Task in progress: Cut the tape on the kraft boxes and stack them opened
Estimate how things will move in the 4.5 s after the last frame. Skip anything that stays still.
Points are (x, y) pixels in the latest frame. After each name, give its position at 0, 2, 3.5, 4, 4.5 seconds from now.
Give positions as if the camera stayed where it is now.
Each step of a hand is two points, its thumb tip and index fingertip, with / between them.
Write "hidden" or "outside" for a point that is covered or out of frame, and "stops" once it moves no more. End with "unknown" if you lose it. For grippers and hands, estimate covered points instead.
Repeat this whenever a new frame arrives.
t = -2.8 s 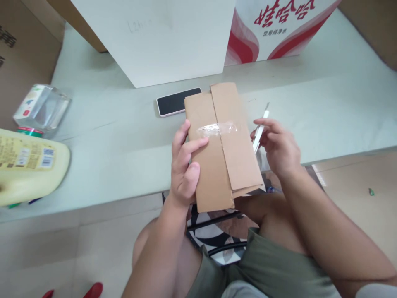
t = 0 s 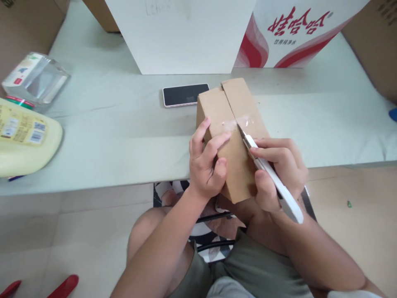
taped kraft box: (233, 139) (224, 118) (224, 124) (210, 153) (199, 142)
white utility knife: (272, 174) hidden hidden hidden (259, 130)
left hand: (223, 161)/(230, 137) (178, 126)/(176, 129) (166, 133)/(167, 127) unknown
right hand: (256, 172)/(249, 155) (272, 142)/(261, 117) (281, 130)/(274, 133) (294, 135)/(286, 139) (282, 140)/(277, 140)

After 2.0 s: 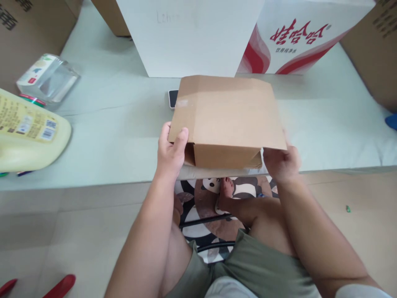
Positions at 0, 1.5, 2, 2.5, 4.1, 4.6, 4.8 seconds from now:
taped kraft box: (226, 120) (226, 126) (212, 154) (202, 143) (345, 45) hidden hidden
left hand: (185, 126)/(182, 129) (173, 133)/(173, 127) unknown
right hand: (274, 144)/(263, 120) (283, 133)/(275, 135) (295, 138)/(287, 141) (283, 142)/(279, 142) (329, 117)/(339, 116) (296, 107)/(293, 104) (249, 102)/(246, 96)

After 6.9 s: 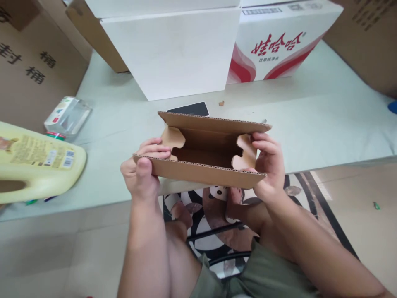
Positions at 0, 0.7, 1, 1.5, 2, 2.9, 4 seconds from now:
taped kraft box: (203, 153) (206, 147) (215, 146) (217, 151) (217, 150) (191, 125) (236, 135)
left hand: (143, 157)/(167, 156) (178, 160)/(162, 140) (187, 163)/(166, 135) (186, 159)/(186, 145) (186, 161)/(184, 142) (149, 150)/(155, 146) (237, 182)/(234, 157)
right hand: (249, 169)/(250, 146) (255, 166)/(260, 141) (261, 162)/(279, 121) (262, 160)/(255, 145) (265, 159)/(263, 133) (246, 171)/(252, 128) (280, 159)/(266, 145)

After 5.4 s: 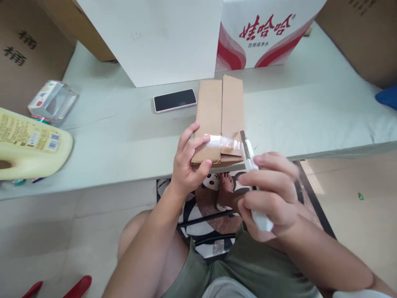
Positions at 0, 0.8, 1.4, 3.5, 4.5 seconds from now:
white utility knife: (256, 182) (218, 181) (231, 181) (312, 156) (247, 142)
taped kraft box: (220, 122) (223, 121) (222, 122) (222, 118) (206, 117)
left hand: (211, 162)/(209, 138) (213, 160)/(211, 139) (211, 162)/(212, 140) (219, 163)/(212, 137) (168, 141)/(156, 129)
right hand: (238, 199)/(240, 204) (201, 211)/(204, 219) (217, 209)/(228, 220) (273, 151)/(273, 160) (255, 123)/(243, 120)

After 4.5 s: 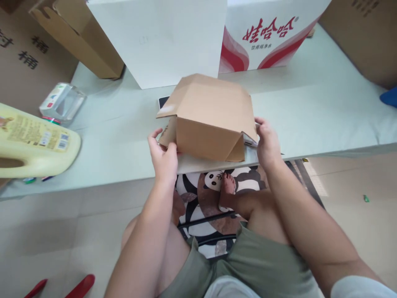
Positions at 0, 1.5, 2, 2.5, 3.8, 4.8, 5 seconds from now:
taped kraft box: (210, 118) (203, 139) (188, 154) (210, 164) (178, 115) outside (384, 17)
right hand: (259, 124)/(246, 120) (269, 132)/(257, 131) (258, 127)/(246, 137) (249, 132)/(245, 129) (261, 119)/(246, 128) (377, 119)/outside (356, 78)/(384, 69)

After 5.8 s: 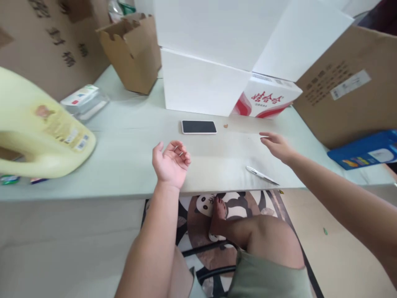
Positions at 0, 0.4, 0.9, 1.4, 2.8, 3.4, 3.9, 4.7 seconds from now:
kraft box with notched flaps: (131, 56) (131, 56) (136, 65) (168, 134) (223, 171) (221, 169) (206, 167) (222, 134)
left hand: (162, 139)/(177, 145) (118, 151)/(132, 152) (114, 145)/(126, 145) (86, 154)/(100, 149) (202, 144)/(205, 142) (201, 143)/(204, 140) (188, 143)/(193, 137) (196, 140)/(192, 143)
right hand: (259, 140)/(256, 135) (164, 115)/(159, 109) (125, 69)/(116, 44) (203, 139)/(195, 140) (264, 177)/(255, 173) (264, 179)/(253, 171) (268, 176)/(266, 155) (257, 187)/(272, 156)

